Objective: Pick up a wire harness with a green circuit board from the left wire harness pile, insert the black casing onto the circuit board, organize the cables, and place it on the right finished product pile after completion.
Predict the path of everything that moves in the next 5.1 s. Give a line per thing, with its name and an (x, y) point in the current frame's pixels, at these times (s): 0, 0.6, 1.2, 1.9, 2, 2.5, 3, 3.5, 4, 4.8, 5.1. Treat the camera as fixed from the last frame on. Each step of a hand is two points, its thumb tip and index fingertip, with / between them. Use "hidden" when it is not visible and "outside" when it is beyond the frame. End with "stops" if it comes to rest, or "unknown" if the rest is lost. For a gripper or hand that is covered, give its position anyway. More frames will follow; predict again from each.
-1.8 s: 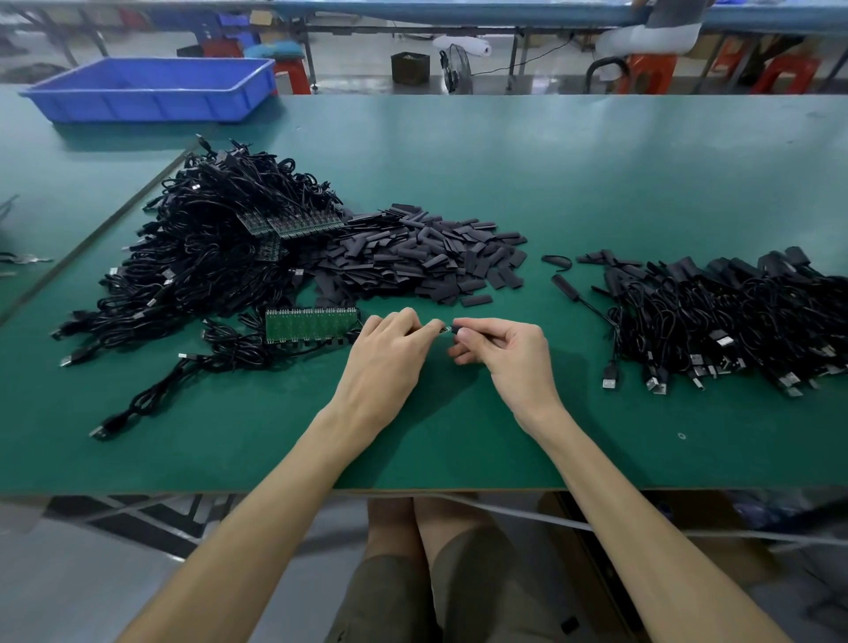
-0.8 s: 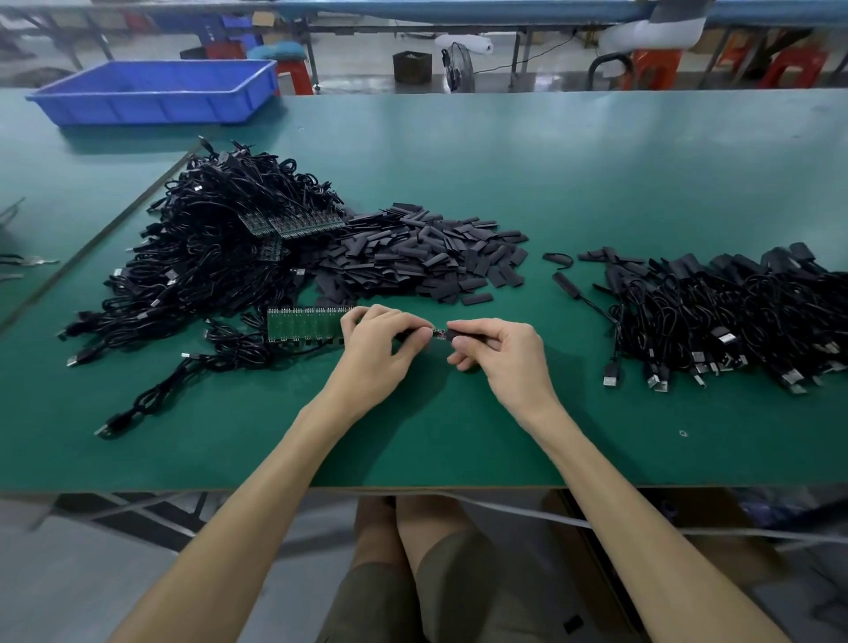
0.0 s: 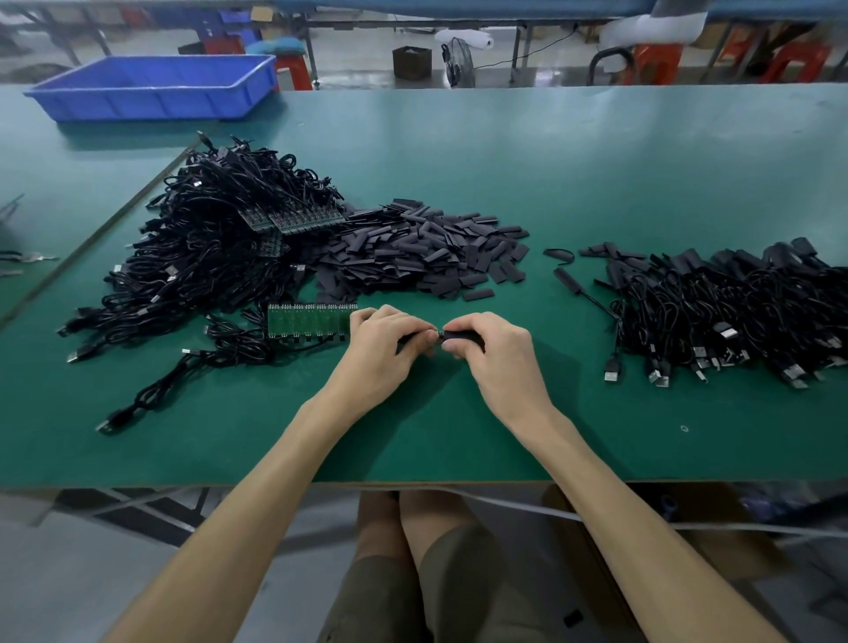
black USB cable with small circuit board: (457, 335) (454, 336) (455, 337) (455, 333) (455, 336) (454, 345) (463, 355) (472, 365) (481, 375) stops
left hand: (432, 328)/(438, 340) (431, 330)/(440, 334) (432, 332)/(441, 338) (426, 321)/(428, 333) (426, 325)/(428, 336) (425, 328)/(421, 341) (433, 327)/(427, 335) (432, 330)/(423, 340) (438, 328)/(440, 325) (439, 337)/(436, 331) (441, 341)/(436, 337)
right hand: (451, 341)/(448, 328) (448, 339)/(445, 333) (448, 342)/(444, 338) (446, 338)/(444, 331) (445, 340)/(442, 335) (439, 347)/(436, 342) (446, 339)/(442, 337) stops

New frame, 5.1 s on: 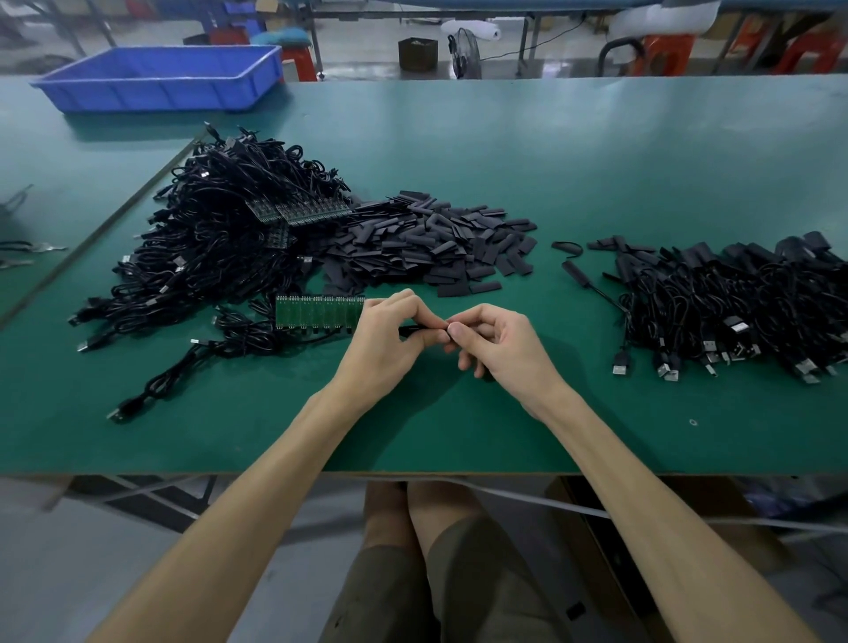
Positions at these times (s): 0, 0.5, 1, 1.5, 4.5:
flat black casing: (416, 329) (415, 333) (431, 326) (452, 317) hidden
left hand: (447, 334)/(442, 330) (447, 338)/(441, 335) (445, 327)/(441, 326) (439, 316)/(436, 323) (551, 263)/(568, 251)
right hand: (452, 328)/(449, 330) (451, 330)/(449, 330) (462, 319)/(462, 327) (475, 310)/(462, 317) (476, 321)/(469, 331)

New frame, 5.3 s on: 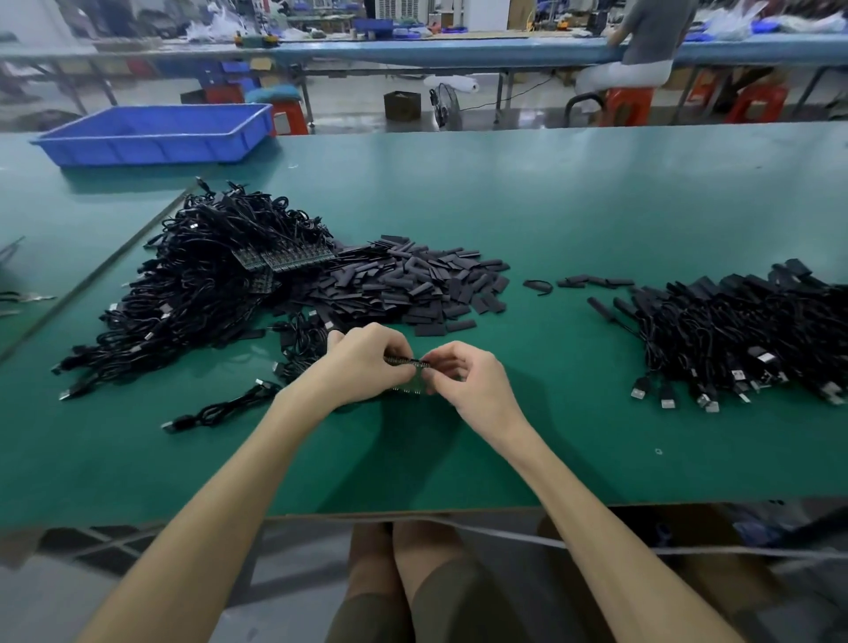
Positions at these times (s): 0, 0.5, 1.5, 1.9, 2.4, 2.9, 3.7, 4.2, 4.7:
green circuit board panel with attached cables: (404, 377) (417, 375) (354, 335) (348, 339) (315, 332) (281, 350) stops
black USB cable with small circuit board: hidden hidden (408, 386) (419, 388) (432, 408) (408, 415) (398, 420) (394, 426) (394, 429)
left hand: (414, 361)/(413, 367) (417, 354)/(412, 359) (334, 330)/(354, 297) (409, 370)/(422, 359) (387, 365)/(380, 358) (388, 336)/(391, 334) (440, 334)/(445, 335) (441, 348)/(442, 358) (429, 342)/(430, 353)
right hand: (424, 374)/(425, 366) (423, 370)/(434, 370) (518, 334)/(509, 332) (516, 328)/(508, 330) (518, 331)/(510, 331) (474, 334)/(470, 335) (463, 340)/(457, 327) (455, 344)/(449, 332) (452, 342)/(451, 329)

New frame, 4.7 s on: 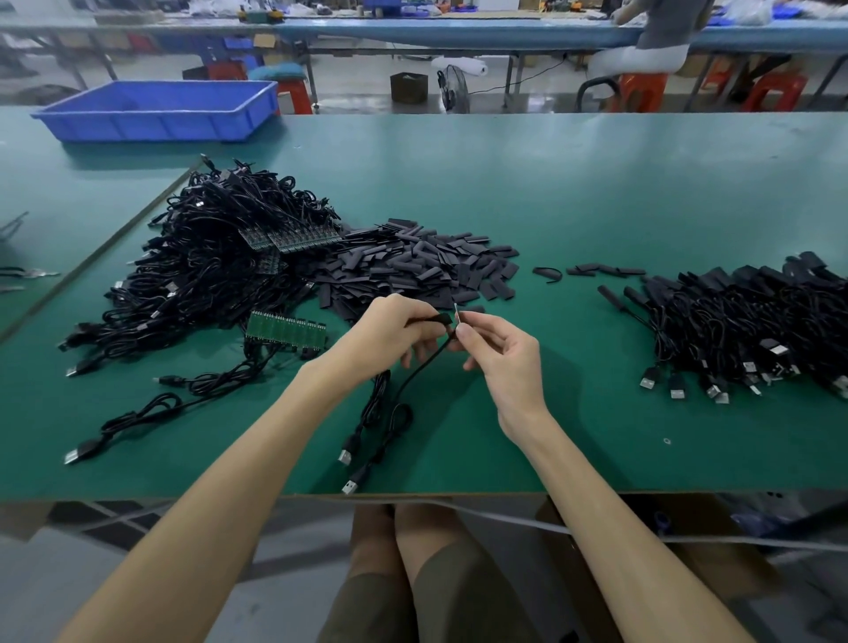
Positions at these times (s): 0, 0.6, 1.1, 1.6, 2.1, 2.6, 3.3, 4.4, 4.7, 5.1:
black USB cable with small circuit board: (400, 414) (403, 415) (427, 412) (426, 416) (424, 425) (424, 427) (426, 439) (424, 443) stops
flat black casing: (440, 320) (431, 326) (436, 319) (434, 321) (428, 328) (424, 332) (433, 345) (425, 353) stops
left hand: (437, 327)/(437, 338) (436, 329)/(446, 330) (419, 324)/(435, 323) (417, 321)/(435, 325) (410, 331)/(430, 330) (405, 333)/(429, 329) (427, 340)/(419, 363) (426, 347)/(421, 360) stops
right hand: (460, 328)/(460, 314) (463, 329)/(462, 311) (469, 331)/(466, 313) (461, 334)/(460, 317) (455, 344)/(451, 325) (451, 344)/(446, 324) (440, 348)/(441, 347) (435, 359)/(436, 359) stops

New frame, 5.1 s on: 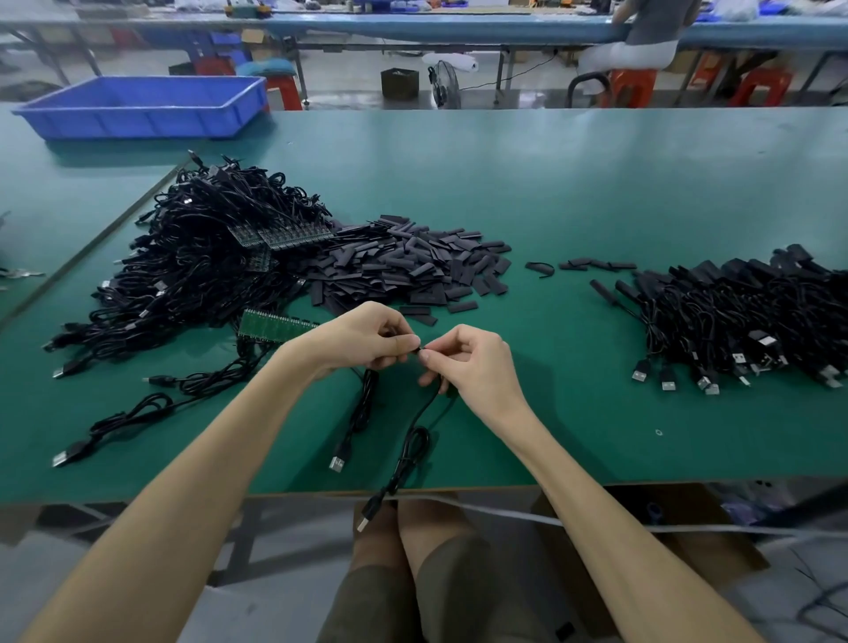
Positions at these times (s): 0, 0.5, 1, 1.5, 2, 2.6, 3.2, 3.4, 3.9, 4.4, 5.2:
black USB cable with small circuit board: (416, 440) (416, 440) (416, 444) (418, 433) (424, 437) (428, 432) (430, 437) (431, 438) (436, 434) stops
flat black casing: (416, 347) (417, 346) (419, 348) (417, 336) (422, 341) (424, 330) (427, 324) (427, 323) (429, 326) (422, 327) (420, 327)
left hand: (419, 341)/(411, 352) (417, 342)/(414, 350) (418, 349)/(418, 353) (411, 337)/(414, 335) (416, 344)/(420, 340) (420, 331)/(409, 321) (424, 320)/(420, 314) (426, 321)/(420, 311) (421, 322)/(414, 318) (413, 320)/(411, 316) (413, 309)/(408, 314)
right hand: (424, 356)/(431, 358) (422, 354)/(429, 352) (424, 357)/(429, 351) (427, 342)/(433, 343) (429, 349)/(435, 350) (430, 342)/(436, 333) (431, 339)/(437, 347) (431, 339)/(437, 346) (437, 338)/(439, 342) (432, 340)/(434, 343) (427, 342)/(431, 342)

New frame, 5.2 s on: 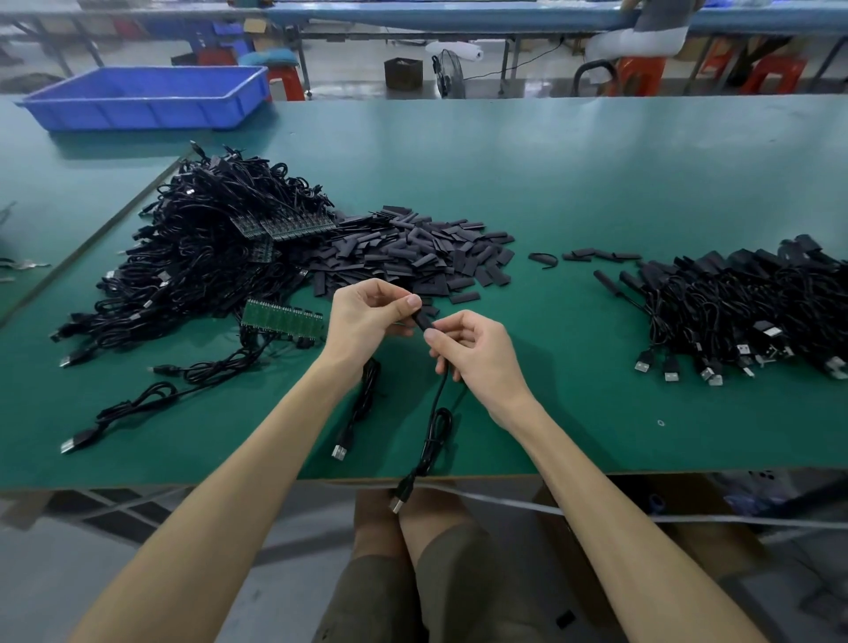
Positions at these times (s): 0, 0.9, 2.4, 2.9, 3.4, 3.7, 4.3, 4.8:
black USB cable with small circuit board: (440, 423) (453, 418) (463, 424) stops
flat black casing: (423, 318) (438, 300) (436, 312) (434, 316) (434, 316) (436, 318) (433, 325) (435, 325)
left hand: (416, 300)/(411, 305) (430, 298)/(432, 284) (432, 301)/(422, 301) (435, 308)/(412, 307) (432, 306)/(410, 312) (434, 309)/(416, 309) (433, 310)/(424, 301) (429, 310)/(434, 298)
right hand: (429, 332)/(434, 333) (446, 321)/(443, 331) (439, 320)/(432, 337) (431, 325)/(433, 341) (433, 323)/(433, 338) (431, 327)/(433, 337) (432, 338)/(428, 335) (432, 337)/(429, 335)

